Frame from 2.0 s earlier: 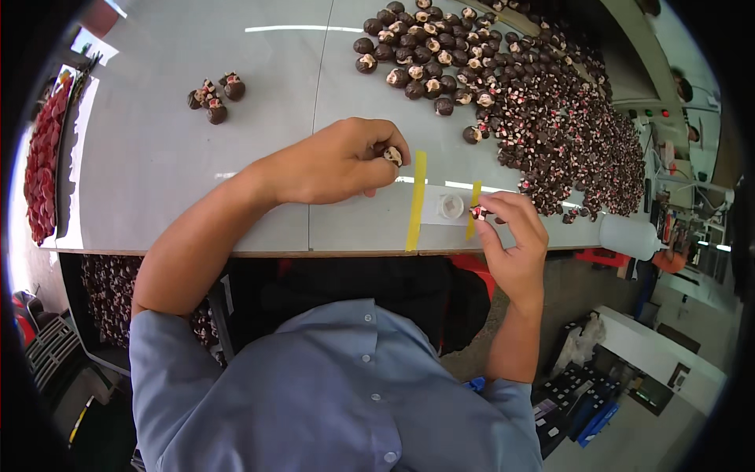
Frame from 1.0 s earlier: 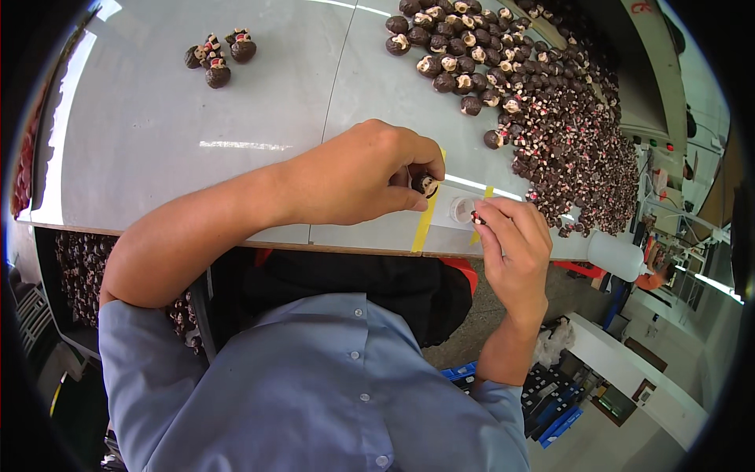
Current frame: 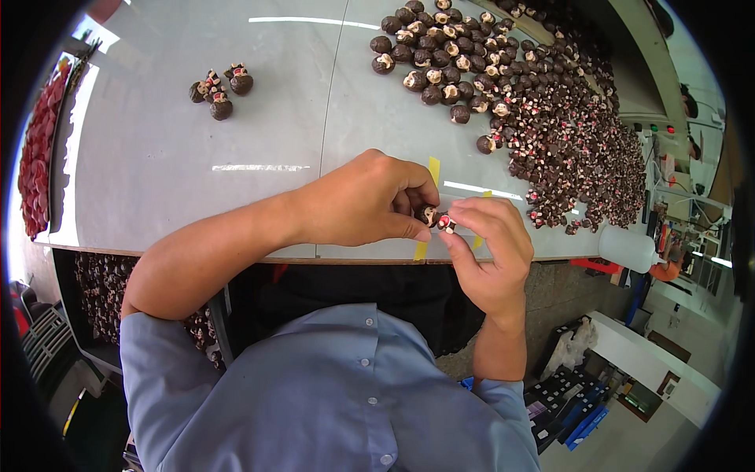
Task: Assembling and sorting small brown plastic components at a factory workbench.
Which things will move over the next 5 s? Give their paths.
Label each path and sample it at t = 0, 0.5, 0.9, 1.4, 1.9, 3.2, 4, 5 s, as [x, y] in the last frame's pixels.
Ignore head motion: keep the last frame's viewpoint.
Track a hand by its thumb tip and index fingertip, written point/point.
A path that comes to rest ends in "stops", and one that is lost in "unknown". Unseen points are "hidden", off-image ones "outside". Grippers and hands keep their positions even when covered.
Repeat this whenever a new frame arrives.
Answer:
brown doll head: [427, 216] [420, 223] [391, 205] [273, 88] stops
small brown and red doll body: [446, 223] [441, 221] [393, 190] [274, 75] stops
brown doll head: hidden hidden hidden hidden hidden [413, 176] [420, 197] [433, 217]
small brown and red doll body: hidden hidden hidden hidden [538, 221] [500, 220] [478, 224] [474, 231]
left hand: [423, 237]/[427, 204] [422, 247]/[444, 198] [394, 213]/[381, 181] [287, 94]/[264, 73] [471, 155]/[471, 131] [414, 197]/[428, 170] [415, 208]/[437, 188] [429, 238]/[431, 207]
right hand: [446, 230]/[457, 213] [436, 230]/[456, 202] [484, 220]/[502, 210] [526, 218]/[530, 203] [538, 225]/[542, 212] [494, 227]/[503, 205] [485, 230]/[481, 210] [470, 240]/[483, 219]

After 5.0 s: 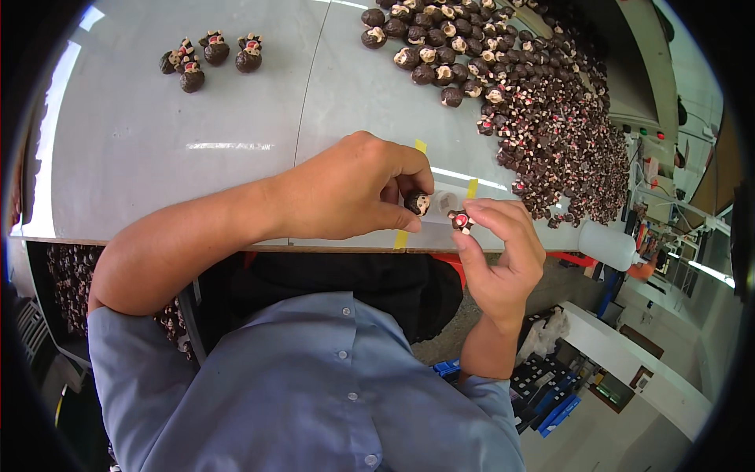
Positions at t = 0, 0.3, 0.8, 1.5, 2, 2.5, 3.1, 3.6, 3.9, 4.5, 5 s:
brown doll head: [418, 203] [420, 205] [412, 203] [390, 198] [250, 54] [269, 49] stops
small brown and red doll body: [461, 221] [444, 213] [433, 213] [397, 182] [257, 39] [269, 35] stops
brown doll head: hidden hidden hidden hidden hidden hidden [373, 98] [383, 145] [393, 162] [398, 178] [406, 184]
small brown and red doll body: hidden hidden hidden hidden [515, 203] [486, 203] [496, 195] [478, 204] [466, 211] [461, 208] [469, 213]
left hand: [412, 225]/[415, 193] [415, 228]/[420, 194] [406, 230]/[418, 196] [388, 208]/[384, 171] [276, 57]/[237, 40] [407, 90]/[411, 64] [364, 108]/[377, 86] [382, 167]/[388, 137] [392, 182]/[400, 156] [391, 198]/[408, 172] [402, 205]/[407, 174]
right hand: [455, 229]/[471, 208] [439, 221]/[453, 199] [431, 223]/[441, 200] [505, 221]/[519, 209] [515, 212]/[524, 205] [496, 197]/[499, 197] [485, 192]/[498, 186] [470, 213]/[482, 193] [467, 218]/[472, 198] [469, 214]/[466, 192] [472, 220]/[473, 197]

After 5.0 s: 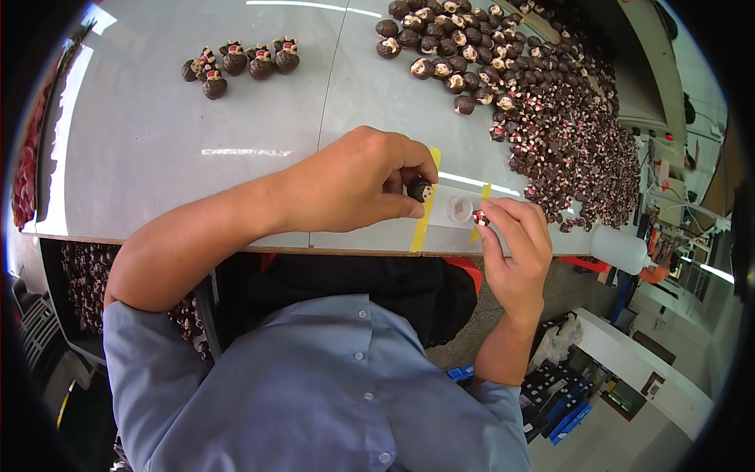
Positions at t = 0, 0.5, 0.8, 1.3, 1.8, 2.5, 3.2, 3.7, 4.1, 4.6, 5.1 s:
brown doll head: [420, 190] [427, 210] [428, 210] [416, 218] [416, 186] [307, 49] [201, 48] stops
small brown and red doll body: [481, 218] [451, 221] [448, 219] [437, 215] [412, 168] [302, 33] [192, 42] stops
white plastic glue bottle: [619, 250] [619, 250] [619, 250] [619, 250] [619, 250] [612, 244] [548, 253] [540, 253] [550, 249] [559, 258] [538, 255]
left hand: [417, 211]/[421, 181] [425, 232]/[423, 201] [426, 231]/[426, 200] [416, 244]/[427, 208] [373, 181]/[374, 155] [293, 42]/[264, 27] [219, 31]/[189, 14] [240, 35]/[229, 11] [237, 34]/[226, 14] stops
right hand: [485, 225]/[486, 202] [447, 229]/[461, 209] [445, 227]/[461, 208] [429, 229]/[450, 194] [512, 227]/[545, 211] [601, 225]/[612, 248] [520, 264]/[580, 231] [532, 257]/[560, 222] [541, 255]/[560, 219] [557, 250]/[556, 219] [529, 259]/[557, 224]

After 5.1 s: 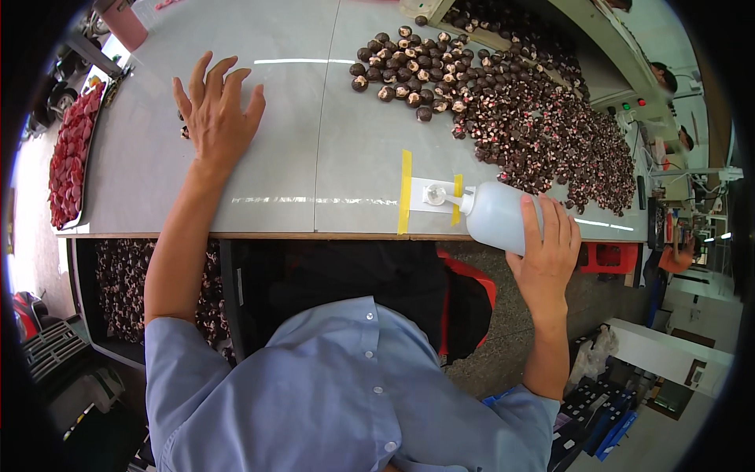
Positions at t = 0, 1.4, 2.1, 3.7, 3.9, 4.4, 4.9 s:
white plastic glue bottle: [510, 219] [615, 221] stops
brown doll head: hidden hidden hidden [373, 149] [365, 149] [362, 157] [367, 164]
small brown and red doll body: hidden hidden [554, 218] [447, 177] [426, 172] [396, 166] [395, 165]
left hand: [253, 87]/[246, 73] [243, 91]/[238, 74] [383, 105]/[374, 87] [381, 180]/[390, 161] [384, 180]/[393, 160] [387, 186]/[392, 162] [390, 196]/[394, 173]
right hand: [520, 243]/[528, 195] [596, 210]/[618, 233] [539, 213]/[546, 211] [474, 216]/[476, 197] [470, 213]/[470, 193] [462, 211]/[458, 192] [460, 210]/[455, 190]

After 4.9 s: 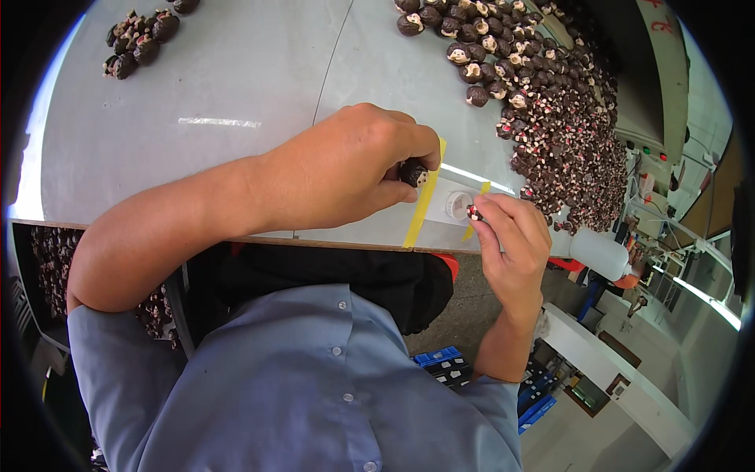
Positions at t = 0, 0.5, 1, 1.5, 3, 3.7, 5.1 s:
brown doll head: [413, 173] [426, 191] [428, 208] [426, 206] [224, 21] stops
small brown and red doll body: [474, 214] [481, 218] [454, 222] [444, 223] [228, 6] stops
brown doll head: hidden hidden hidden hidden hidden [410, 127] [427, 175]
small brown and red doll body: hidden hidden hidden hidden [509, 202] [504, 202] [486, 224]
left hand: [406, 194]/[420, 165] [413, 210]/[426, 179] [421, 232]/[426, 199] [418, 230]/[423, 197] [452, 95]/[466, 89] [384, 129]/[400, 109] [418, 193]/[436, 164]
right hand: [475, 219]/[481, 200] [481, 226]/[488, 204] [447, 229]/[472, 211] [441, 229]/[459, 209] [500, 199]/[516, 204] [491, 186]/[493, 187] [479, 230]/[491, 212]

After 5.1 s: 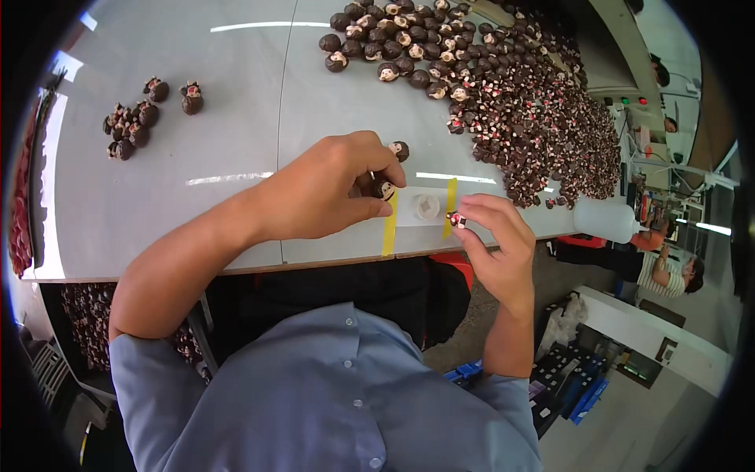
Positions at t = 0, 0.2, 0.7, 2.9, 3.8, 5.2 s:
brown doll head: [382, 189] [388, 190] [396, 192] [381, 219] [201, 92] [201, 92]
small brown and red doll body: [457, 219] [454, 214] [450, 213] [383, 201] [201, 79] [201, 79]
brown doll head: [399, 151] [399, 151] [399, 151] [399, 151] [399, 151] [376, 181]
small brown and red doll body: hidden hidden hidden hidden [472, 161] [467, 211]
left hand: [386, 207]/[396, 177] [385, 211]/[391, 184] [383, 207]/[396, 179] [394, 237]/[391, 192] [334, 117]/[339, 77] [377, 198]/[391, 169]
right hand: [461, 228]/[464, 207] [457, 221]/[457, 203] [457, 220]/[451, 199] [459, 217]/[489, 182] [465, 167]/[479, 157] [467, 219]/[469, 199]

